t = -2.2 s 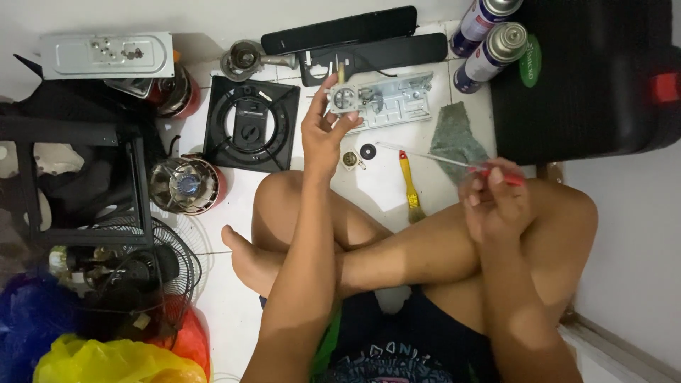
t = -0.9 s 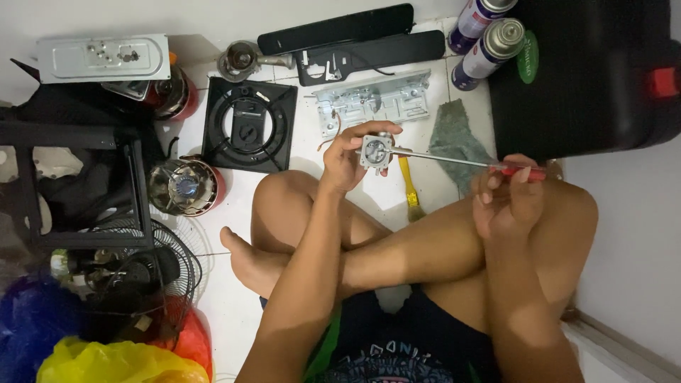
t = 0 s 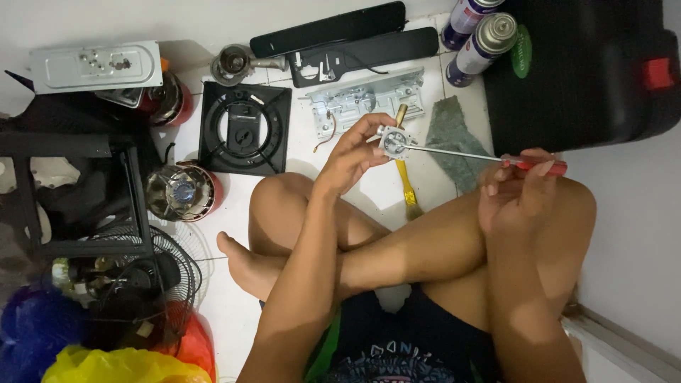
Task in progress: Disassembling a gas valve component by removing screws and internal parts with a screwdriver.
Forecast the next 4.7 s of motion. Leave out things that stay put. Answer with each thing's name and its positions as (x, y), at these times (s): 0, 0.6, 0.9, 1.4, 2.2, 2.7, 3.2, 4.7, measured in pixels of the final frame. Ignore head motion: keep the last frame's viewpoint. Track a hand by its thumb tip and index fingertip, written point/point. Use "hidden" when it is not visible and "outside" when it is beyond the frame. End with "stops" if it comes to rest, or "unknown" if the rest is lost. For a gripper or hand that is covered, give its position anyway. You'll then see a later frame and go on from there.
silver metal gas valve with brass nozzle: (395, 141) (388, 140) (388, 140) (391, 137) (387, 138) (389, 142) (389, 148) (350, 148)
red-handled screwdriver: (485, 159) (471, 168) (464, 173) (459, 173) (449, 171) (452, 158) (448, 118) (409, 137)
left hand: (379, 155)/(391, 122) (371, 150)/(383, 124) (376, 141)/(382, 126) (377, 137)/(388, 123) (379, 156)/(392, 123) (380, 162)/(384, 126) (378, 172)/(389, 128) (348, 125)/(359, 133)
right hand: (546, 170)/(531, 157) (521, 184)/(517, 166) (505, 188)/(497, 170) (494, 191)/(490, 173) (449, 183)/(477, 171) (470, 169)/(476, 150) (449, 109)/(486, 75) (417, 142)/(431, 135)

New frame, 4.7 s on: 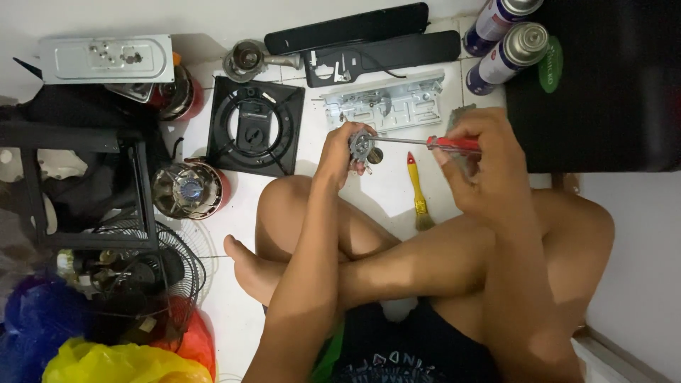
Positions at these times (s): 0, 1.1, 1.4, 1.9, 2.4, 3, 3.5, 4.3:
silver metal gas valve with brass nozzle: (362, 146) (364, 148) (367, 140) (383, 135) (383, 132) (374, 133) (369, 125) (367, 125)
red-handled screwdriver: (428, 141) (442, 142) (453, 128) (463, 127) (468, 122) (444, 128) (445, 134) (440, 140)
left hand: (361, 122)/(372, 131) (368, 125)/(367, 134) (363, 122)/(372, 119) (378, 139)/(383, 116) (378, 125)/(388, 121) (373, 122)/(381, 117) (373, 140)/(380, 105) (374, 137)/(378, 107)
right hand: (436, 147)/(451, 141) (450, 144)/(464, 133) (471, 133)/(512, 101) (476, 125)/(517, 108) (479, 122)/(526, 85) (455, 129)/(470, 115) (449, 148)/(479, 127) (444, 157)/(471, 135)

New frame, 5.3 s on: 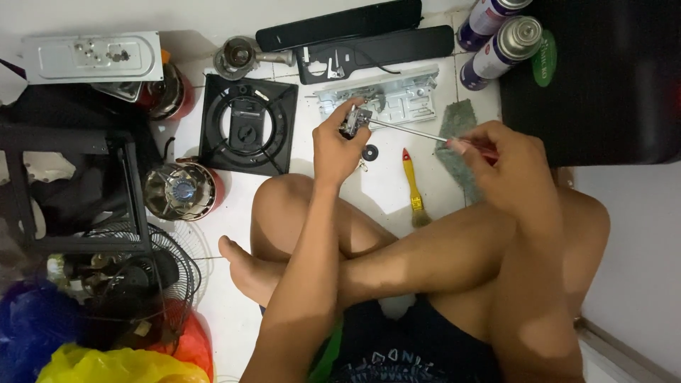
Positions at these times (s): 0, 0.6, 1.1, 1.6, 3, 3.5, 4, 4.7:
silver metal gas valve with brass nozzle: (355, 120) (350, 117) (354, 119) (349, 117) (353, 127) (373, 143) (372, 143) (360, 129)
red-handled screwdriver: (437, 138) (430, 141) (432, 140) (426, 139) (428, 139) (412, 125) (399, 118) (406, 115)
left hand: (363, 132)/(362, 100) (356, 127)/(354, 99) (359, 127)/(359, 98) (354, 126)/(353, 96) (359, 136)/(361, 116) (373, 149)/(386, 141) (373, 147)/(381, 140) (365, 137)/(369, 126)
right hand: (456, 147)/(465, 141) (448, 151)/(451, 147) (446, 149)/(462, 129) (445, 152)/(447, 142) (445, 144)/(434, 142) (410, 134)/(413, 90) (378, 102)/(411, 89) (424, 118)/(435, 99)

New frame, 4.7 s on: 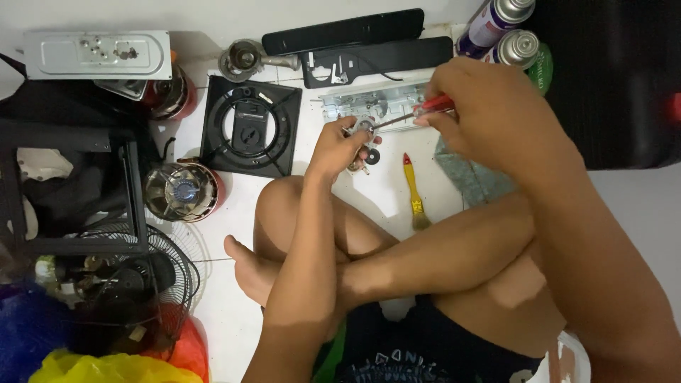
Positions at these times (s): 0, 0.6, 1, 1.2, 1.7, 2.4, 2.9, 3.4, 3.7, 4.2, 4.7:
silver metal gas valve with brass nozzle: (362, 130) (351, 112) (348, 110) (347, 110) (354, 113) (355, 116) (355, 115) (358, 116) (359, 116) (362, 119) (363, 122)
red-handled screwdriver: (413, 114) (424, 124) (429, 126) (430, 128) (431, 135) (425, 154) (415, 169) (415, 173) (414, 171) (413, 179) (407, 182)
left hand: (367, 137)/(369, 127) (359, 122)/(358, 95) (357, 119)/(355, 88) (357, 119)/(354, 88) (358, 122)/(361, 92) (357, 126)/(366, 96) (359, 123)/(367, 96) (361, 125)/(370, 99) (361, 126)/(371, 100) (366, 128)/(377, 103) (364, 131)/(374, 106)
right hand: (430, 116)/(440, 98) (440, 125)/(457, 122) (446, 144)/(471, 120) (449, 146)/(465, 138) (468, 138)/(462, 139) (451, 162)/(453, 173) (429, 185)/(425, 195) (424, 195)/(435, 185) (419, 188)/(428, 181) (421, 197)/(430, 195) (412, 199)/(411, 203)

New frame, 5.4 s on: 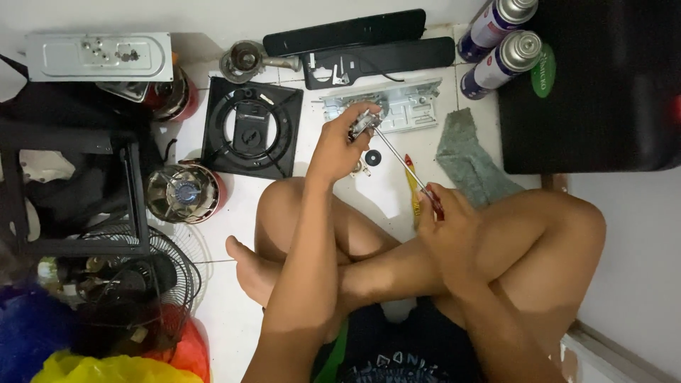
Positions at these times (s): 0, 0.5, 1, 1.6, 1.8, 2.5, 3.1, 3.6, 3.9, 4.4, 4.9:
silver metal gas valve with brass nozzle: (364, 123) (366, 123) (367, 123) (367, 122) (367, 122) (363, 122) (359, 119) (353, 129) (349, 135) (353, 132) (358, 130)
red-handled screwdriver: (414, 177) (414, 179) (412, 184) (411, 181) (411, 182) (406, 182) (423, 170) (406, 177) (398, 184) stops
left hand: (366, 133)/(377, 110) (370, 132)/(379, 108) (369, 129)/(383, 107) (369, 129)/(382, 108) (368, 130)/(383, 107) (365, 129)/(378, 110) (343, 108)/(353, 98) (342, 124)/(345, 102) (336, 109)/(342, 117) (346, 113)/(347, 118) (358, 112)/(356, 121)
right hand: (418, 195)/(429, 184) (423, 196)/(416, 195) (422, 187)/(407, 197) (421, 195)/(410, 205) (420, 191)/(407, 210) (416, 184)/(403, 205) (437, 178)/(420, 188) (415, 189)/(404, 196) (409, 194)/(398, 202) (413, 195)/(397, 207) (409, 196)/(410, 198)

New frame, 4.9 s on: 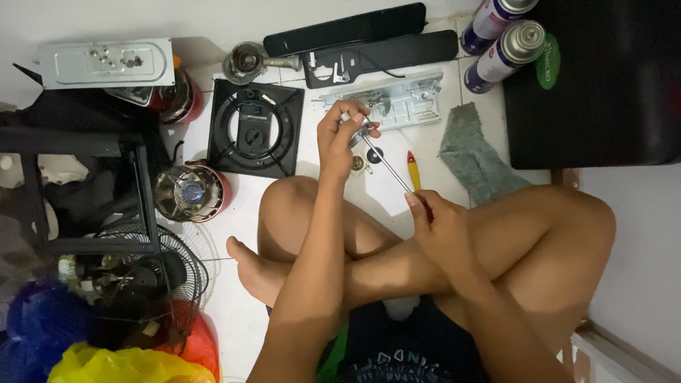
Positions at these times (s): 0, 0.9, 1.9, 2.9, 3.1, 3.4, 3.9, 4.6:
silver metal gas valve with brass nozzle: (359, 130) (364, 129) (364, 130) (370, 146) (370, 146) (371, 143) (376, 133) (370, 131)
left hand: (358, 112)/(357, 120) (365, 115)/(365, 121) (366, 117)/(369, 122) (372, 124)/(374, 131) (373, 124)/(374, 132) (371, 127)/(378, 133) (379, 126)/(384, 129) (373, 125)/(376, 126)
right hand: (411, 196)/(413, 198) (407, 195)/(411, 200) (413, 195)/(409, 198) (424, 196)/(417, 201) (424, 195)/(417, 201) (426, 198)/(416, 208) (425, 198)/(421, 201) (414, 195)/(405, 211)

